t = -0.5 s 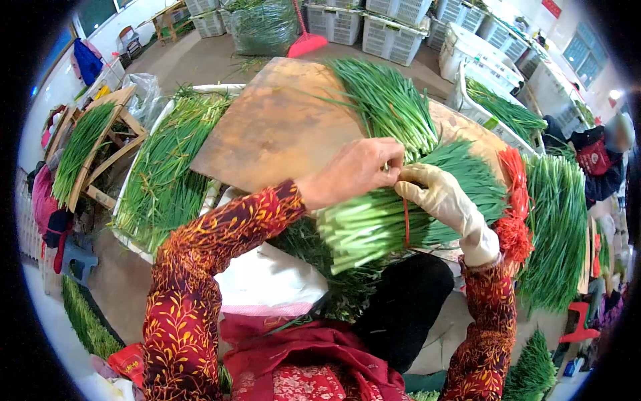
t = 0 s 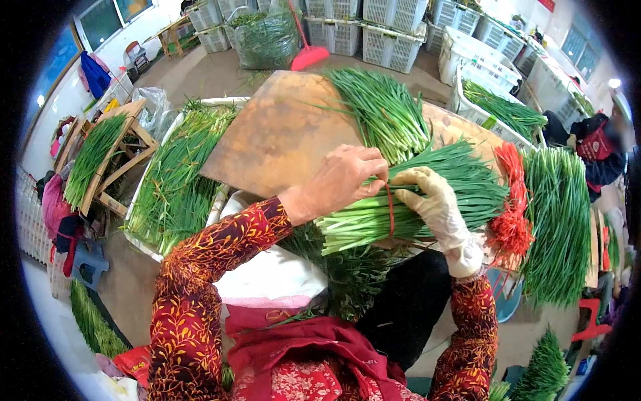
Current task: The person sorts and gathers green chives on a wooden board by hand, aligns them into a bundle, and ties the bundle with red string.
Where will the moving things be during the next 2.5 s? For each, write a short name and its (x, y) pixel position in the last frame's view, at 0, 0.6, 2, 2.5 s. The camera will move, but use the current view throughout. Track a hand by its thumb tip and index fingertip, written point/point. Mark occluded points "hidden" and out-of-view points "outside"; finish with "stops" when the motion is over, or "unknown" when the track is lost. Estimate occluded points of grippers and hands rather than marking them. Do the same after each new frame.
bundle of green chives: (411, 200) (432, 198) (413, 237) (422, 233)
red string tie: (390, 204) (396, 209) (409, 254) (406, 274)
left hand: (379, 183)/(380, 178) (385, 235)/(383, 178) (369, 259)/(372, 234) (400, 279)/(389, 244)
right hand: (399, 195)/(400, 182) (393, 192)/(397, 190) (415, 288)/(389, 271) (416, 287)/(412, 265)

